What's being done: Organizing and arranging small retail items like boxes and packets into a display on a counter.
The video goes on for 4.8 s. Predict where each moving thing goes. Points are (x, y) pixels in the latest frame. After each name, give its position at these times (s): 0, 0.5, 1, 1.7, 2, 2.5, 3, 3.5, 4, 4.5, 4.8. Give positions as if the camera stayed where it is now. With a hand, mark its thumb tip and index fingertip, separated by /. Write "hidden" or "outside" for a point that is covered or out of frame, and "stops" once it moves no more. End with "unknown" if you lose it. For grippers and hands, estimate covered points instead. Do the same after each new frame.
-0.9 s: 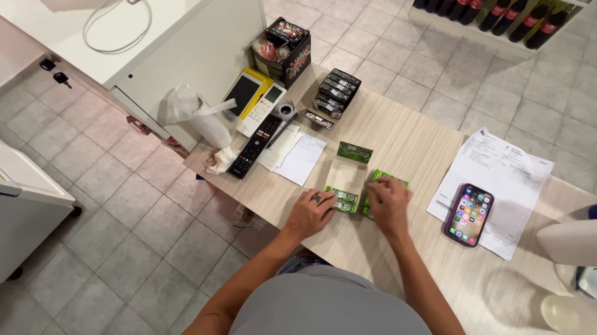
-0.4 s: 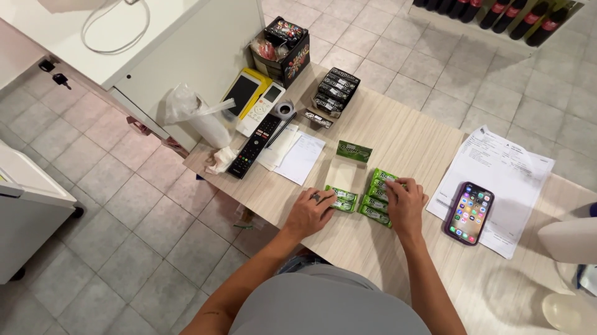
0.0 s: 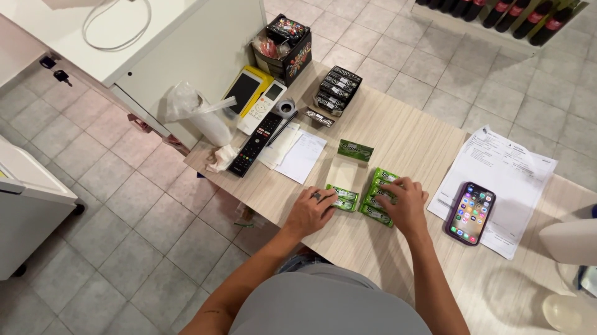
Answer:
green gum pack: (382, 194) (382, 193) (339, 184) stops
green gum pack: (387, 177) (387, 177) (387, 177) (389, 177) (388, 175) (346, 170) stops
green gum pack: (383, 184) (383, 184) (383, 184) (383, 184) (383, 184) (383, 184) (383, 184) (385, 182) (389, 180) (348, 161) (346, 162)
right hand: (376, 199)/(382, 190) (378, 200)/(381, 190) (339, 181)/(336, 176) (391, 182)/(394, 174) (391, 181)/(392, 176) (347, 171)/(347, 166) (344, 172)/(346, 171) (377, 182)/(379, 173) (388, 187)/(392, 179) (351, 162)/(349, 158) (347, 165)/(346, 162)

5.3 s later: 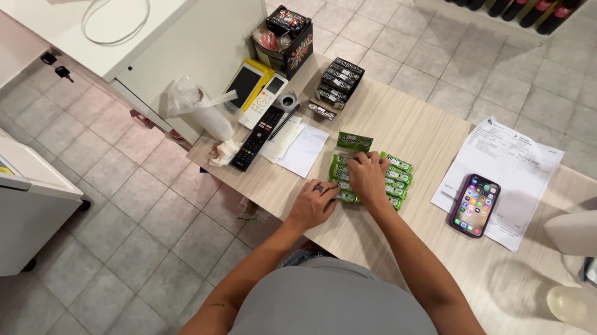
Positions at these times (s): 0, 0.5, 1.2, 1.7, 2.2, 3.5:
right hand: (349, 164)/(349, 166) (349, 171)/(347, 170) (352, 176)/(347, 167) (351, 179)/(345, 169) (348, 174)/(346, 160) (356, 187)/(353, 186)

